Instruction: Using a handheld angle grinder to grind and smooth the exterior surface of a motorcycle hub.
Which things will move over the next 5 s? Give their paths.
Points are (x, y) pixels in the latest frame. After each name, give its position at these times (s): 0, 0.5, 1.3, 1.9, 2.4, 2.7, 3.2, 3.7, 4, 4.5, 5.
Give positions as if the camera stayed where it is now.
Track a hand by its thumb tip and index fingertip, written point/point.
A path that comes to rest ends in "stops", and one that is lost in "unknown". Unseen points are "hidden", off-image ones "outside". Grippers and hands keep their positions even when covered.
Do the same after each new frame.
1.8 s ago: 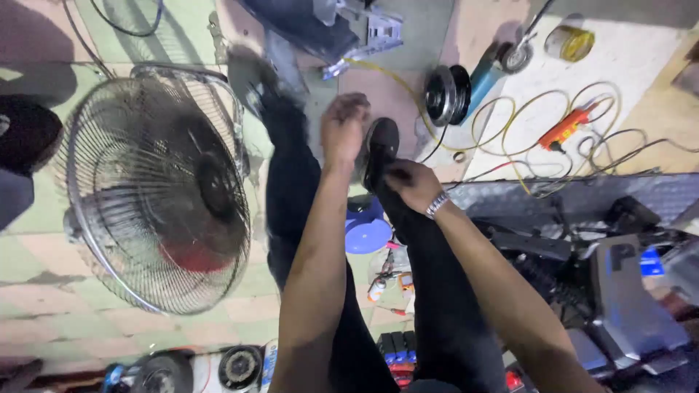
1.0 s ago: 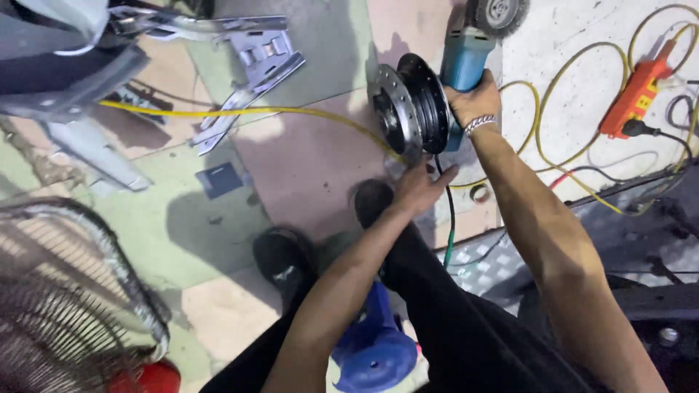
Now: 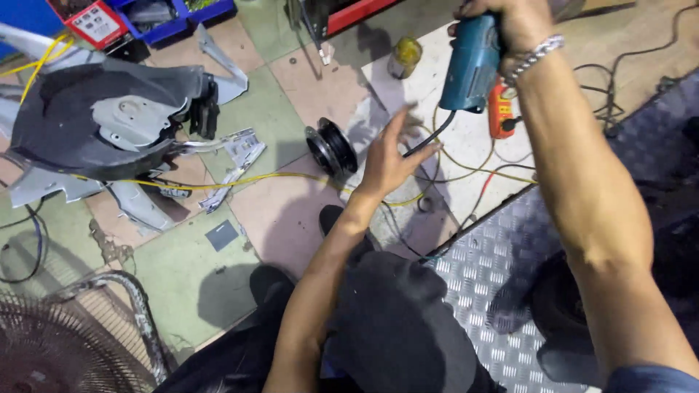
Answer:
teal angle grinder: (478, 33) (458, 60) (389, 169) (384, 164) (398, 164) (398, 173) (408, 160) (417, 172) (415, 173) (407, 174) (405, 170)
black and silver motorcycle wheel hub: (331, 150) (331, 150) (330, 146) (338, 145) (345, 144) (347, 149) (348, 151) (351, 152) (352, 156) stops
left hand: (438, 149)/(415, 103) (451, 178)/(438, 148) (309, 133)/(299, 121) (319, 133)/(304, 120) (326, 140)/(315, 125) (328, 153)/(319, 132) (320, 156)/(319, 119) (318, 158)/(318, 122) (318, 158)/(320, 124) stops
right hand: (473, 14)/(473, 6) (441, 82)/(447, 62) (383, 184)/(387, 166) (375, 179)/(382, 162) (391, 179)/(398, 167) (390, 188)/(398, 174) (400, 177)/(411, 161) (417, 189)/(417, 173) (413, 190)/(418, 175) (404, 191)/(408, 175) (402, 187)/(406, 172)

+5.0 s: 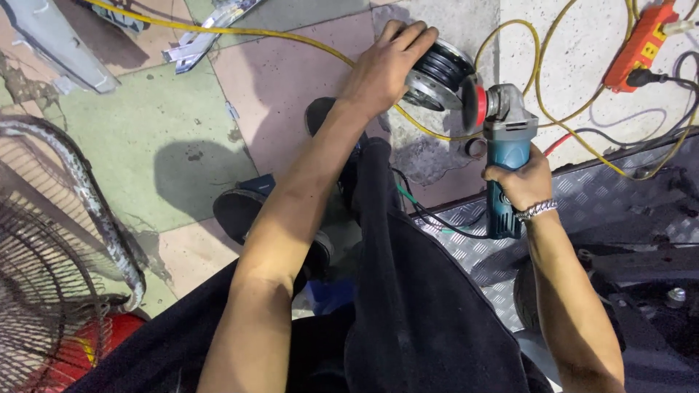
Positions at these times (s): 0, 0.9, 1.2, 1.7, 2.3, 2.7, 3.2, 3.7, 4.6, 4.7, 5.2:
teal angle grinder: (508, 155) (504, 158) (521, 153) (510, 157) (510, 160) (520, 160) (526, 170) (516, 161) (522, 159) (522, 157) (531, 159)
left hand: (401, 74)/(433, 28) (393, 62)/(434, 33) (399, 64)/(436, 37) (403, 64)/(436, 38) (401, 67)/(435, 41) (404, 66)/(440, 40) (410, 93)/(440, 34) (413, 102)/(438, 40) stops
right hand: (488, 174)/(503, 152) (484, 176)/(501, 157) (503, 174)/(513, 156) (497, 177)/(503, 159) (494, 180)/(503, 161) (500, 180)/(514, 162) (510, 183)/(531, 158) (493, 166)/(521, 150) (496, 166)/(527, 147) (496, 165)/(528, 146) (505, 172)/(538, 147)

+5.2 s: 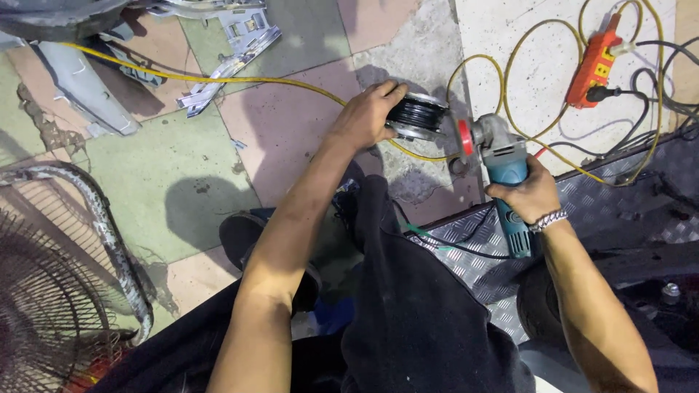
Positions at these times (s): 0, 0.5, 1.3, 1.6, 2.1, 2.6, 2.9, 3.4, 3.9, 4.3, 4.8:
teal angle grinder: (507, 177) (500, 170) (504, 173) (500, 171) (493, 174) (492, 171) (497, 168) (496, 170) (499, 173) (501, 176) (494, 173)
right hand: (485, 190)/(511, 165) (480, 182)/(508, 161) (481, 183)/(510, 161) (480, 182)/(511, 160) (473, 190)/(506, 167) (474, 181)/(499, 162) (477, 180)/(504, 159) (475, 184)/(502, 165) (474, 182)/(501, 162) (482, 186)/(510, 168) (473, 184)/(502, 165)

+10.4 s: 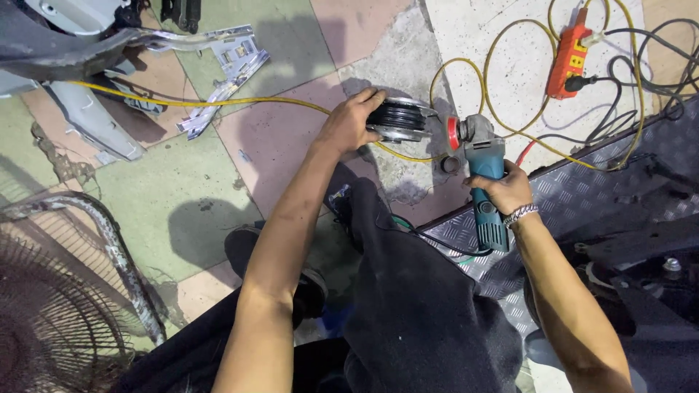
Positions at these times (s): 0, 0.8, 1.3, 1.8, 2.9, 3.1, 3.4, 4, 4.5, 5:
teal angle grinder: (486, 174) (494, 180) (501, 183) (500, 173) (464, 172) (466, 153) (465, 150) (470, 148) (472, 148) (467, 144)
left hand: (377, 139)/(386, 92) (363, 132)/(373, 87) (356, 137)/(363, 96) (363, 121)/(378, 83) (484, 160)/(461, 179) (497, 140)/(477, 159) (469, 134)/(464, 152) (466, 142)/(481, 138) (485, 129)/(484, 148) (481, 129)/(484, 145)
right hand: (467, 183)/(487, 169) (477, 194)/(498, 179) (482, 195)/(506, 179) (481, 181)/(498, 165) (455, 177)/(470, 163) (458, 161)/(478, 140) (462, 160)/(481, 140) (463, 156)/(482, 137) (465, 158)/(487, 141) (461, 158)/(483, 138)

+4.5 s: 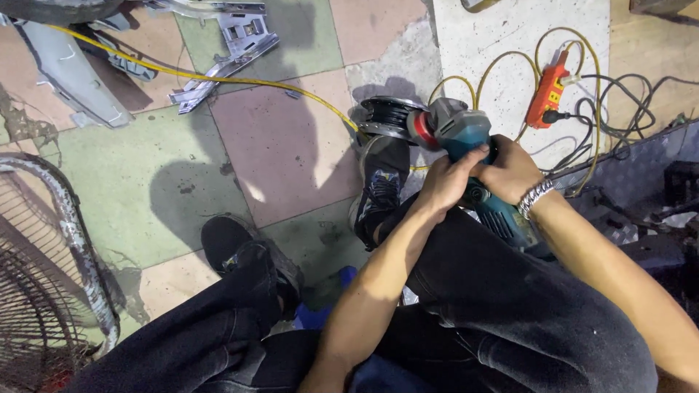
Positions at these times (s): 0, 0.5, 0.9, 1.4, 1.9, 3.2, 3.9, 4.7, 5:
teal angle grinder: (473, 158) (470, 154) (461, 151) (456, 150) (465, 141) (471, 167) (467, 167) (450, 153) (477, 145)
left hand: (497, 139)/(481, 159) (496, 138)/(484, 157) (467, 152)/(477, 145) (456, 150)/(469, 143) (471, 148)/(477, 137) (497, 158)/(472, 179) (489, 162)/(466, 182) (467, 145)/(449, 159) (497, 139)/(482, 149)
right hand: (466, 167)/(482, 155) (462, 166)/(478, 151) (459, 159)/(470, 147) (452, 156)/(462, 147) (464, 149)/(476, 130) (473, 167)/(481, 163) (471, 163)/(474, 165) (453, 151)/(456, 142) (484, 147)/(490, 127)

